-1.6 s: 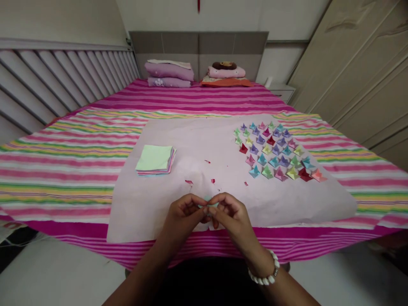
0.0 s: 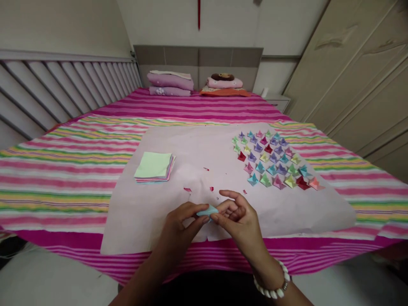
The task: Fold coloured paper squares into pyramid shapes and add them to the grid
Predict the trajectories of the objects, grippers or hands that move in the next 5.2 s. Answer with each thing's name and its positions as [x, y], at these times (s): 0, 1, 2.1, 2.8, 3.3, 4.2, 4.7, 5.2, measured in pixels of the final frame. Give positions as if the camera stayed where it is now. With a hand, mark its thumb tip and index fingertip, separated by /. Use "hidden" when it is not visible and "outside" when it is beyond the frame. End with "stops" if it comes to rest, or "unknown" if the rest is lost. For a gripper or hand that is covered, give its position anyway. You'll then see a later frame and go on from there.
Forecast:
light blue folded paper pyramid: [208, 212] [207, 211] [204, 209] [206, 198] [205, 187] stops
left hand: [208, 217]/[211, 209] [206, 211]/[201, 214] [199, 203]/[200, 207] [201, 197]/[203, 197] [202, 186]/[202, 188] [199, 187]/[201, 186] [199, 191]/[205, 186] [199, 189]/[205, 186]
right hand: [212, 213]/[220, 193] [210, 210]/[211, 213] [207, 203]/[214, 214] [207, 190]/[213, 202] [208, 186]/[208, 184] [211, 187]/[209, 187] stops

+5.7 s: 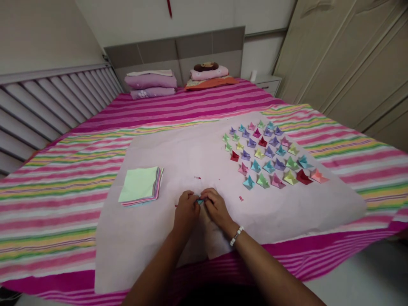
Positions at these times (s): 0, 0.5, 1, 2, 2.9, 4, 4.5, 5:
light blue folded paper pyramid: [200, 201] [198, 200] [199, 200] [209, 185] [221, 127] [219, 132] stops
left hand: [195, 203]/[201, 199] [194, 200]/[200, 199] [194, 200]/[200, 200] [192, 186]/[191, 178] [191, 189]/[192, 180] [186, 189]/[191, 182] [141, 192]/[146, 184] [154, 198]/[148, 185]
right hand: [207, 200]/[200, 200] [205, 201]/[198, 200] [207, 204]/[199, 203] [216, 190]/[212, 192] [222, 128]/[224, 126] [184, 184]/[180, 182] [163, 195]/[157, 186] [159, 197]/[154, 186]

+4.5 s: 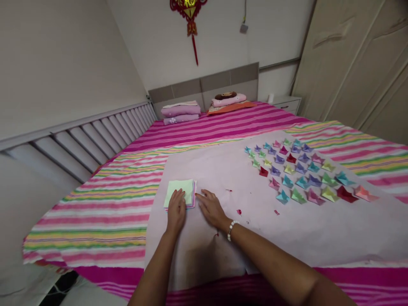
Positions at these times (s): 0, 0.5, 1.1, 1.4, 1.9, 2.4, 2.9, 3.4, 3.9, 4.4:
left hand: [183, 199]/[186, 192] [192, 206]/[186, 194] [188, 205]/[186, 196] [187, 204]/[187, 196] [190, 207]/[186, 197] stops

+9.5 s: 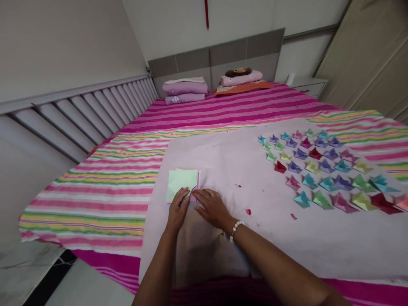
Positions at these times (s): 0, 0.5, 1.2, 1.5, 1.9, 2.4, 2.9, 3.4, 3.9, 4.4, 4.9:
light green paper square: [182, 184] [182, 184] [182, 184] [182, 184] [182, 184] [182, 184] [183, 184] [179, 184] [179, 190] [249, 224] [260, 236]
left hand: [188, 198]/[190, 191] [186, 196]/[191, 190] [186, 196]/[191, 191] [186, 196]/[191, 191] [185, 196]/[191, 191] [185, 196]/[190, 191] [190, 198]/[191, 192] [178, 191]/[182, 193] [184, 205]/[189, 198] [239, 241]/[237, 223] [235, 228]/[229, 209]
right hand: [195, 208]/[192, 192] [195, 206]/[193, 189] [194, 208]/[191, 192] [194, 208]/[191, 192] [194, 209]/[189, 193] [194, 209]/[189, 195] [194, 209]/[190, 196] [194, 208]/[191, 195] [207, 194]/[202, 185] [253, 209]/[247, 204] [265, 218]/[255, 209]

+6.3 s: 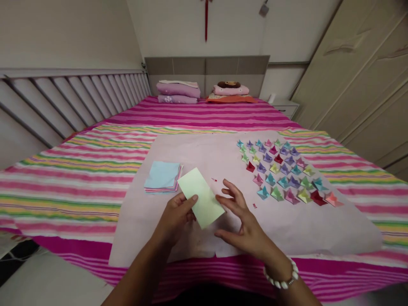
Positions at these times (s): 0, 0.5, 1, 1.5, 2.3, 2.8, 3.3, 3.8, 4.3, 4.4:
light green paper square: [201, 197] [201, 196] [205, 193] [211, 201] [217, 208] [215, 213] [217, 215] [215, 216] [213, 219] [212, 218]
left hand: [200, 196]/[202, 193] [204, 202]/[207, 195] [209, 203]/[210, 200] [212, 207]/[206, 201] [210, 205]/[209, 201] [207, 206]/[208, 206] [209, 207]/[209, 207] [213, 206]/[213, 200] [206, 215]/[209, 196] [205, 214]/[211, 199]
right hand: [218, 227]/[216, 197] [220, 215]/[215, 213] [215, 206]/[220, 203] [215, 208]/[216, 187] [211, 203]/[217, 185] [220, 196]/[218, 187] [217, 210]/[216, 188] [214, 206]/[213, 206] [216, 210]/[208, 206] [215, 210]/[210, 205]

